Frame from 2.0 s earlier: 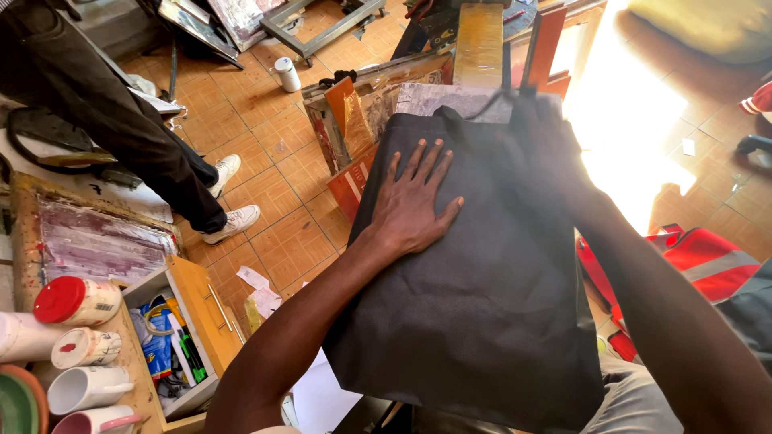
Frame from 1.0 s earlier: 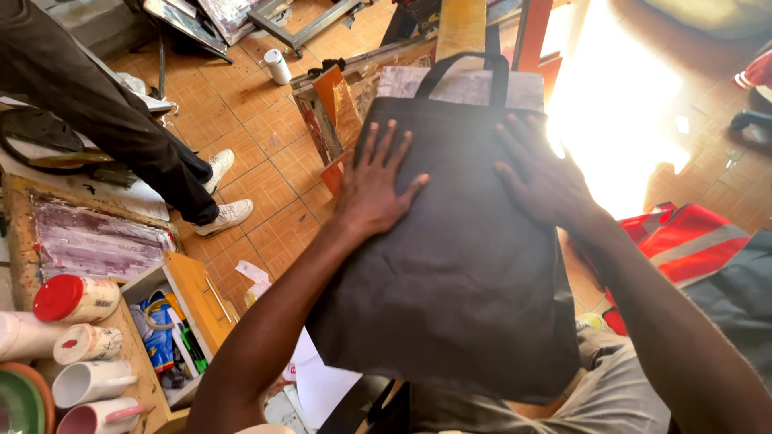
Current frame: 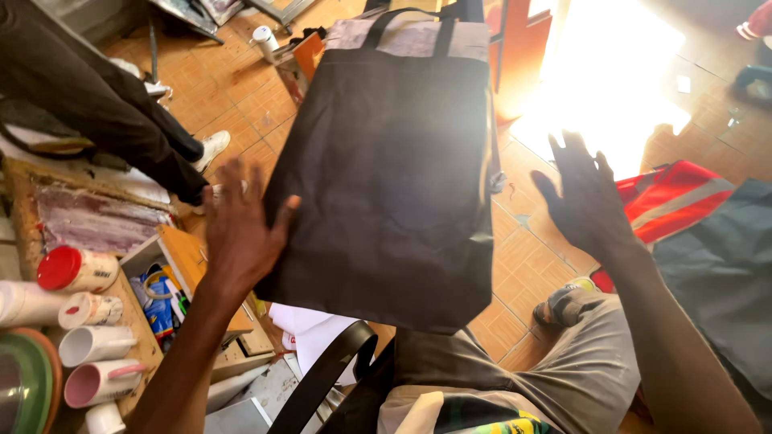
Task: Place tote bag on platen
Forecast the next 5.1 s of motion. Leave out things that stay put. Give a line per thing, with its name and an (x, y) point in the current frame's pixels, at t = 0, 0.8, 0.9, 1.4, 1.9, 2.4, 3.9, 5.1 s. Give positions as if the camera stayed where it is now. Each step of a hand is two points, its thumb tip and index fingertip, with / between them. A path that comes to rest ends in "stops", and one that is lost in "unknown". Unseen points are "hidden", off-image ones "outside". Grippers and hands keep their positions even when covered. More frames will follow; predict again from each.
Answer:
black tote bag: (718, 283) (718, 283) (718, 283) (678, 327) (610, 349) (571, 375) (517, 334) (483, 320)
left hand: (301, 202)/(257, 164) (754, 300)/(763, 272) (759, 314)/(767, 289) (697, 340)/(722, 321) (699, 273)/(725, 254) (645, 279)/(639, 260) (470, 324)/(494, 321) (415, 336)/(412, 308)
right hand: (532, 172)/(549, 133) (751, 290)/(771, 280) (750, 311)/outside (753, 331)/(762, 324) outside (724, 309)/(739, 316) (665, 341)/(627, 347) (565, 316)/(549, 313)

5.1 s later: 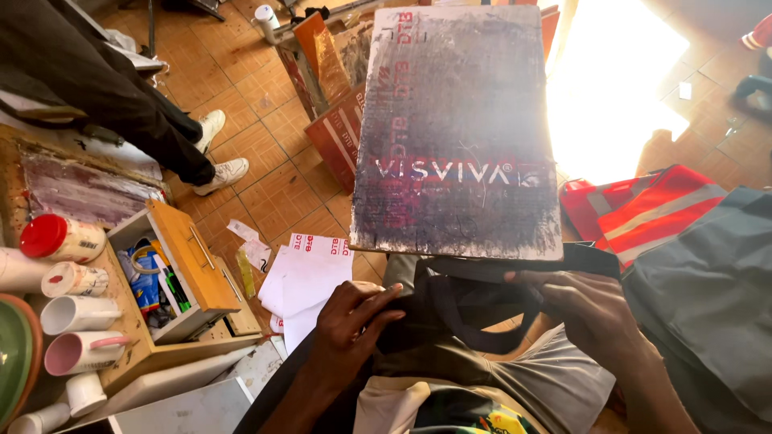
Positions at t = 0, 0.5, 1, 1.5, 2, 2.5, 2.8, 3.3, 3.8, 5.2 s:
black tote bag: (470, 307) (477, 315) (422, 296) (445, 263) (442, 210) (436, 192) (442, 192) (444, 201) stops
left hand: (399, 314)/(398, 284) (403, 328)/(386, 323) (327, 251)/(322, 247) (327, 120)/(330, 134) (359, 41)/(350, 53) (351, 71)/(350, 107) (338, 73)/(337, 91) (337, 85)/(338, 102) (339, 87)/(338, 106) (348, 82)/(355, 109)
right hand: (550, 297)/(535, 295) (571, 275)/(557, 272) (551, 274)/(558, 272) (557, 163)/(556, 160) (556, 81)/(559, 87) (532, 99)/(531, 117) (547, 107)/(546, 116) (555, 109)/(555, 110) (546, 111)/(544, 113) (548, 114)/(545, 135)

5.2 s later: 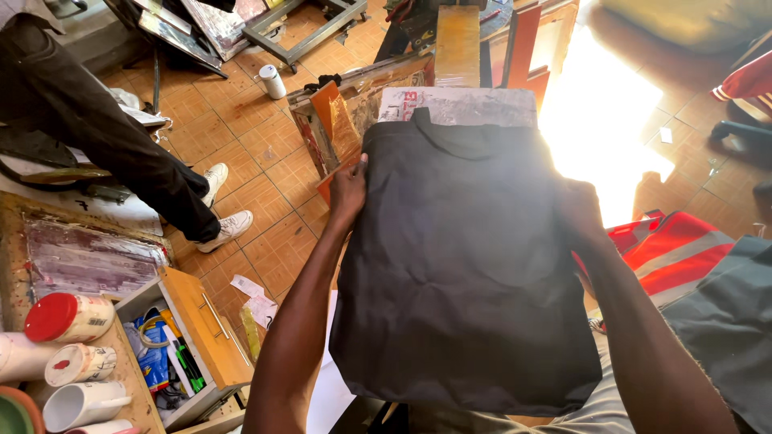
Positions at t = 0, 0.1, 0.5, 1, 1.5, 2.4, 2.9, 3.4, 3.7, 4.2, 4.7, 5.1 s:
black tote bag: (462, 265) (462, 265) (457, 264) (459, 252) (475, 262) (467, 263) (457, 257) (450, 260) stops
left hand: (364, 159)/(369, 181) (363, 159)/(369, 180) (360, 158)/(366, 181) (363, 152)/(370, 166) (476, 230)/(448, 177) (453, 191)/(436, 150) (424, 169)/(436, 137) (439, 173)/(422, 143) (444, 207)/(420, 161) (442, 145)/(421, 102) (440, 141)/(420, 100) (457, 198)/(459, 164)
right hand: (555, 183)/(553, 201) (557, 182)/(549, 199) (557, 218)/(557, 223) (553, 183)/(546, 184) (469, 176)/(465, 145) (469, 194)/(473, 153) (433, 234)/(428, 179) (468, 307)/(438, 259) (449, 144)/(440, 111) (482, 94)/(456, 87) (455, 121)/(437, 99) (475, 237)/(454, 211)

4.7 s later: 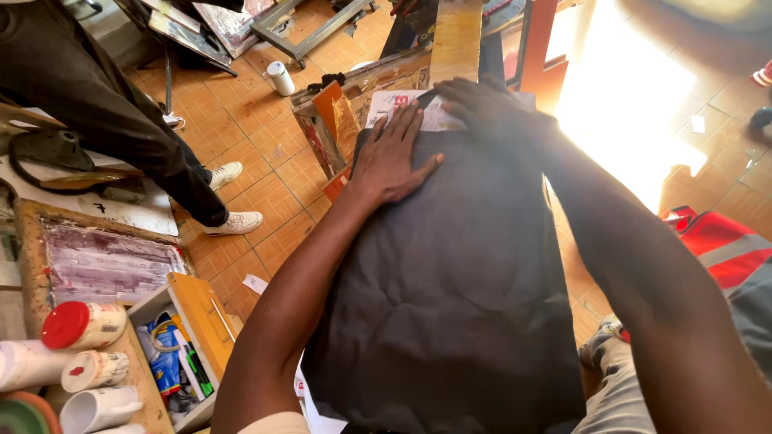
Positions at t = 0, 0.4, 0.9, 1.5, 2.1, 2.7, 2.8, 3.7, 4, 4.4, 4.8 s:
black tote bag: (449, 277) (448, 278) (418, 254) hidden hidden hidden hidden hidden hidden hidden hidden
black tote bag: (754, 307) (754, 307) (754, 307) (754, 307) outside hidden hidden outside outside outside outside
left hand: (441, 154)/(420, 109) (456, 221)/(458, 184) (719, 274)/(706, 261) outside (769, 402)/outside outside outside (715, 381)/(702, 357) (682, 380)/(682, 356) outside (455, 392)/(430, 388)
right hand: (458, 129)/(439, 106) (475, 264)/(454, 233) (683, 279)/(685, 274) outside outside outside outside (770, 418)/outside outside outside (659, 371)/(646, 373)

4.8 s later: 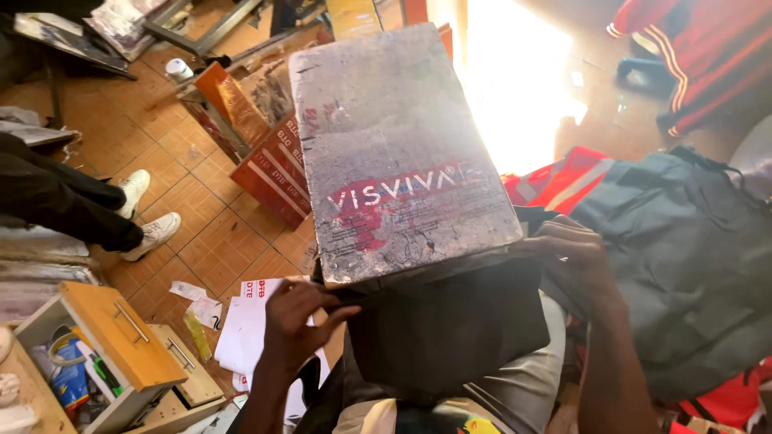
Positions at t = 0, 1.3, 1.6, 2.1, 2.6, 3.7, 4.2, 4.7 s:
black tote bag: (440, 325) (424, 233) (417, 223) (412, 220) (403, 202) (401, 213) stops
left hand: (360, 309)/(335, 309) (324, 173)/(328, 165) (278, 129)/(277, 126) (284, 162)/(284, 185) (271, 148)/(280, 171) (255, 142)/(274, 167) (277, 132)/(284, 156) (285, 132)/(297, 161)
right hand: (520, 248)/(510, 252) (487, 132)/(485, 131) (479, 107)/(482, 81) (488, 118)/(485, 132) (483, 131)/(479, 138) (487, 116)/(480, 145) (477, 128)/(478, 124) (479, 124)/(483, 120)

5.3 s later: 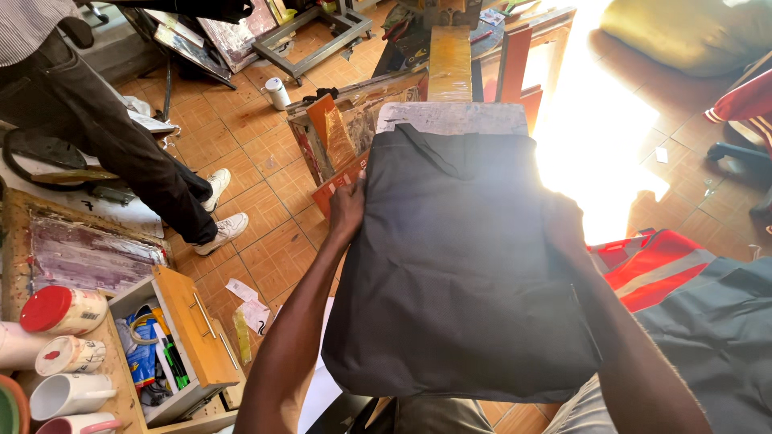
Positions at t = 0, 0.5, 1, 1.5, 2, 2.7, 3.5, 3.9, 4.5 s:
left hand: (362, 174)/(367, 201) (349, 225)/(346, 242) (352, 234)/(359, 231) (366, 213)/(365, 200) (459, 255)/(435, 203) (419, 186)/(427, 158) (425, 133)/(414, 124) (424, 134)/(414, 107) (444, 134)/(416, 99)
right hand: (562, 190)/(559, 195) (543, 226)/(549, 239) (559, 236)/(553, 239) (544, 227)/(550, 198) (438, 146)/(439, 125) (431, 212)/(430, 174) (491, 141)/(494, 131) (448, 114)/(459, 105) (462, 115)/(467, 108)

